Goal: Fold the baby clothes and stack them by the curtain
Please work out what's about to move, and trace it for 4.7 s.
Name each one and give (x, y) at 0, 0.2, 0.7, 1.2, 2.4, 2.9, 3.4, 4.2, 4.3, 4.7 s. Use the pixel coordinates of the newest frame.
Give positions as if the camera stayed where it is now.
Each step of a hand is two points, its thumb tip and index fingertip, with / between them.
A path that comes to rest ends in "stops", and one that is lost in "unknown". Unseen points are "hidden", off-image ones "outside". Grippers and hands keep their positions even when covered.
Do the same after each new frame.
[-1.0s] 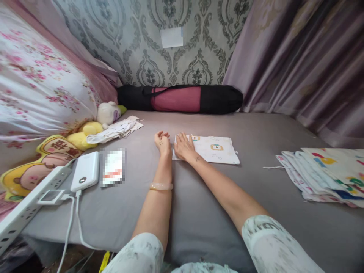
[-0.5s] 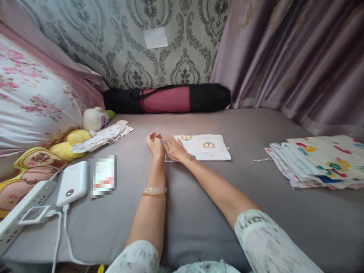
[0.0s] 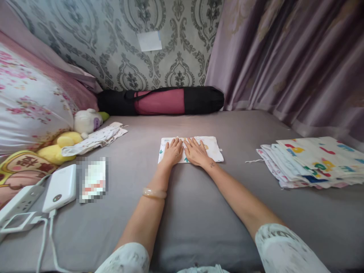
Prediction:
left hand: (182, 147)/(183, 140) (182, 147)/(182, 141) (181, 146)/(176, 139) (179, 144)/(175, 138) (177, 138)/(175, 136) (174, 142)/(173, 139) unknown
right hand: (186, 148)/(184, 140) (186, 149)/(184, 140) (194, 145)/(195, 137) (199, 142)/(201, 135) (207, 143)/(205, 140) (206, 143)/(205, 139) (211, 138)/(209, 137) (217, 148)/(211, 149) (218, 152)/(212, 153) (223, 160)/(211, 158)

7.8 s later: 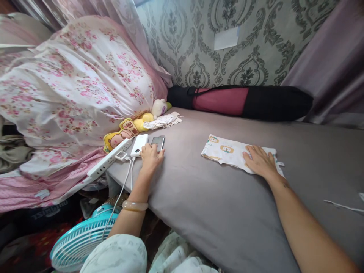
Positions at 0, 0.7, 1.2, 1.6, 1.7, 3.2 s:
left hand: (164, 150)/(159, 148) (236, 152)/(234, 145) (234, 150)/(230, 143) (229, 149)/(224, 142) (229, 149)/(224, 142) (210, 143)/(215, 140)
right hand: (246, 152)/(246, 148) (241, 153)/(240, 146) (247, 152)/(246, 145) (251, 154)/(253, 148) (251, 154)/(254, 148) (222, 148)/(225, 142)

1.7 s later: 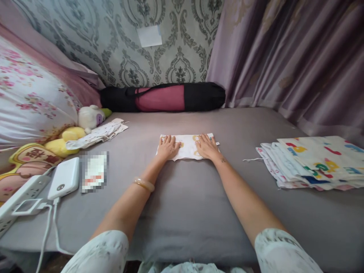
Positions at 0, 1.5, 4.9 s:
white lion-print baby garment: (187, 147) (187, 147) outside
left hand: (179, 143)/(175, 138) (162, 143)/(166, 139) (316, 137)/(302, 141)
right hand: (197, 142)/(199, 136) (172, 146)/(175, 138) unknown

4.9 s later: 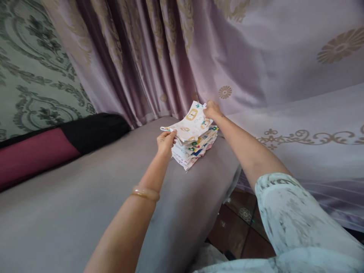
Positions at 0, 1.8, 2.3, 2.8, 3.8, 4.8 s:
white lion-print baby garment: (191, 124) hidden hidden hidden (191, 135) (191, 135)
white hippo-print baby shirt: hidden hidden hidden hidden outside (72, 202)

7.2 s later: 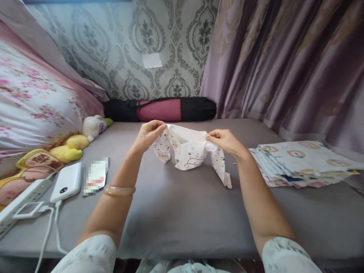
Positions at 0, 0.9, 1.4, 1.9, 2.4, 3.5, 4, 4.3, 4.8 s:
white hippo-print baby shirt: (189, 148) (185, 123) (184, 116) (182, 132) (178, 146) (182, 159) (182, 155) (182, 154) (180, 152)
left hand: (167, 127)/(166, 128) (160, 103)/(156, 105) (163, 100)/(159, 103) (161, 107)/(161, 110) (146, 108)/(147, 112) (168, 135)/(167, 138) (171, 134)/(169, 136) (167, 133)/(164, 136) (145, 146)/(142, 149)
right hand: (205, 138)/(206, 140) (206, 105)/(208, 107) (204, 103)/(205, 109) (204, 108)/(202, 112) (207, 112)/(206, 118) (192, 137)/(193, 138) (190, 133)/(191, 135) (194, 131)/(194, 133) (221, 152)/(224, 153)

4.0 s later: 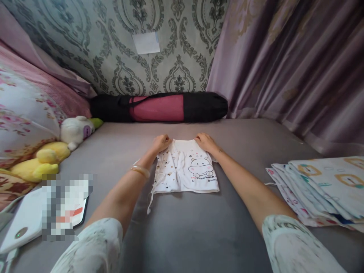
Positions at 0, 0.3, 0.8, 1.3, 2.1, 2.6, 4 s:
left hand: (172, 140)/(169, 142) (167, 140)/(163, 143) (139, 157)/(136, 161) (143, 164)/(138, 164) (129, 152)/(132, 150) (165, 152)/(165, 146) (182, 187)/(175, 181)
right hand: (196, 139)/(196, 141) (201, 137)/(200, 139) (235, 166)/(239, 169) (235, 159)/(240, 159) (241, 152)/(241, 150) (209, 150)/(211, 143) (187, 174)/(186, 172)

